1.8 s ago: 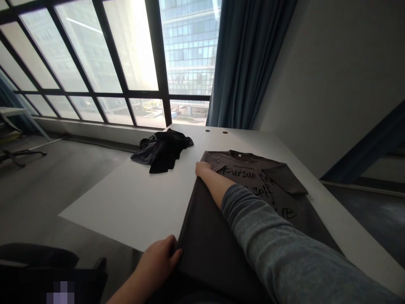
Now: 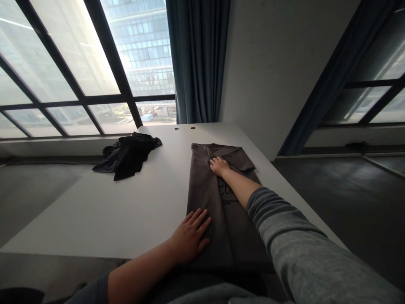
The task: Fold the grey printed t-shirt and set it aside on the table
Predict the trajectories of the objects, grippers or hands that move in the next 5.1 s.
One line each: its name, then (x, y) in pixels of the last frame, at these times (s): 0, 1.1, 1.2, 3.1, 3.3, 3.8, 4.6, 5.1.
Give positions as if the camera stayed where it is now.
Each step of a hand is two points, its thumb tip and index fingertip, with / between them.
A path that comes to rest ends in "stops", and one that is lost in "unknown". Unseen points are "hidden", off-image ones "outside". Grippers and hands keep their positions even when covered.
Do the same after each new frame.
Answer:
grey printed t-shirt: (221, 198) (217, 182) (218, 183) (205, 184) (209, 189) (207, 190) (209, 197) (209, 199)
left hand: (208, 240)/(212, 219) (208, 210)/(209, 193) (208, 211)/(209, 194) (211, 234)/(209, 231) (210, 243)/(209, 240) (209, 255)/(211, 252) (193, 281)/(208, 262) (191, 257)/(202, 257)
right hand: (210, 165)/(209, 161) (191, 153)/(192, 149) (194, 151)/(195, 147) unknown

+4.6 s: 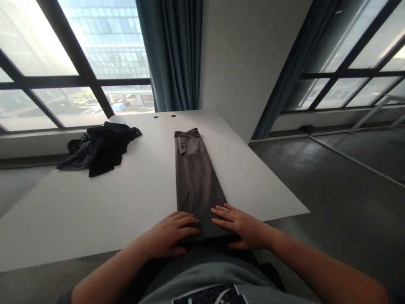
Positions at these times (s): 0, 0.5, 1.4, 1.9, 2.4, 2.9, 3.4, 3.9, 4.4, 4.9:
grey printed t-shirt: (197, 179) (197, 181) (197, 171) (196, 167) (195, 169) (196, 173) (197, 178) (197, 174) (196, 171) (197, 176)
left hand: (189, 251)/(201, 234) (186, 234)/(195, 232) (181, 191)/(187, 186) (181, 172)/(182, 172) (177, 174)/(178, 171) (176, 148)/(174, 149) (179, 139)/(175, 139) (179, 132)/(177, 130) (179, 133)/(178, 132) (177, 152)/(177, 152)
right hand: (230, 245)/(211, 222) (230, 232)/(210, 226) (218, 185)/(212, 181) (206, 169)/(203, 167) (207, 170)/(206, 164) (203, 146)/(203, 145) (196, 137)/(198, 129) (196, 131)/(198, 127) (199, 134)/(201, 127) (205, 151)/(203, 151)

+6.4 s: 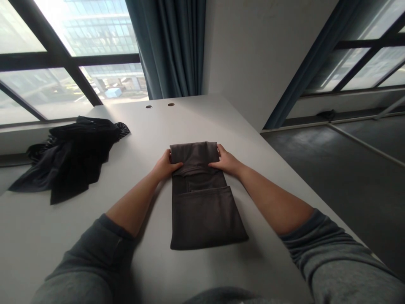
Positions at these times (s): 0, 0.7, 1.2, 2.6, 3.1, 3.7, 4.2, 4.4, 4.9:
grey printed t-shirt: (202, 194) (205, 205) (206, 213) (208, 210) (197, 200) (197, 164) (221, 127) (224, 127) (224, 130)
left hand: (183, 164)/(176, 154) (180, 184)/(177, 182) (166, 227)/(178, 233) (200, 253)/(217, 229) (163, 200)/(171, 191) (168, 198)/(169, 186) stops

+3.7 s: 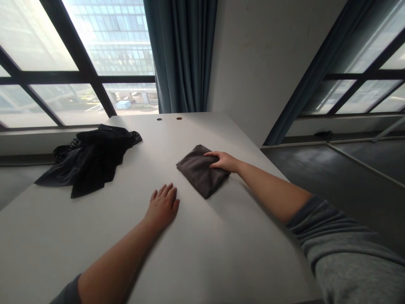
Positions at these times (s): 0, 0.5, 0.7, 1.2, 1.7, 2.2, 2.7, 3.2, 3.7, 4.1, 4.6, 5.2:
grey printed t-shirt: (202, 171) (224, 140) (227, 141) stops
black shorts: (100, 159) (100, 159) (100, 159) (100, 159) (100, 159) (100, 159) (100, 159) (101, 156) (101, 161) (152, 198) (175, 215) (174, 229)
left hand: (175, 199)/(176, 189) (176, 201)/(178, 188) (176, 201)/(178, 188) (177, 201)/(178, 188) (177, 201)/(179, 188) (177, 201)/(180, 188) (155, 185)/(154, 176) (101, 179)/(96, 179) (134, 178)/(131, 182) (207, 246)/(197, 241) (158, 189)/(154, 177) (134, 193)/(128, 200)
right hand: (210, 167)/(203, 156) (230, 140)/(228, 130) (233, 141)/(233, 132) (218, 140)/(220, 137) (219, 141)/(222, 137) (219, 139)/(221, 136) (215, 179)/(208, 175) (221, 196)/(215, 188) (221, 195)/(216, 186) (222, 193)/(217, 188) (207, 202)/(200, 197) (197, 240)/(193, 247)

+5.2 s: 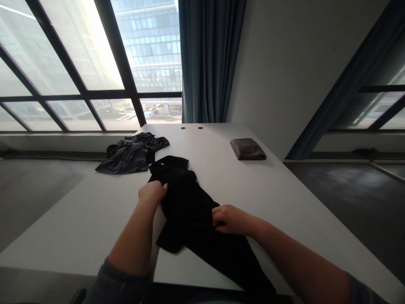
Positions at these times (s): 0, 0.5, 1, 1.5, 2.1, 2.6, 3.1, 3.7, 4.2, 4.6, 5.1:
black shorts: (197, 218) (210, 233) stops
left hand: (166, 184)/(161, 189) (198, 186)/(198, 185) (198, 189)/(199, 188) (196, 187)/(198, 185) (198, 186)/(199, 184) (198, 186)/(199, 186) (197, 186)/(197, 184) (198, 185)/(199, 185) (197, 184)/(198, 176) (199, 185)/(199, 183) (197, 184)/(197, 181)
right hand: (218, 229)/(214, 233) (208, 183)/(210, 186) (202, 185)/(201, 186) (203, 183)/(202, 183) (203, 183)/(202, 184) (202, 184)/(201, 184) (201, 187)/(201, 185) (203, 185)/(201, 186) stops

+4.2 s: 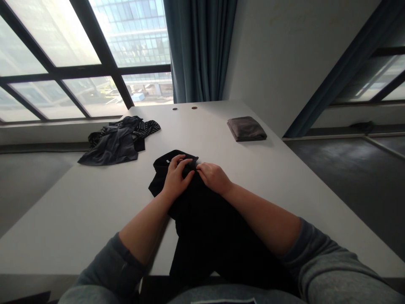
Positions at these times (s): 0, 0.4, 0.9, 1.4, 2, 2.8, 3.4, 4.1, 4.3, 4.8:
left hand: (191, 171)/(192, 163) (193, 173)/(194, 171) (191, 171)/(192, 168) (191, 169)/(191, 169) (189, 174)/(187, 178) (189, 177)/(192, 177) (192, 179)/(195, 177) (191, 173)/(192, 173) stops

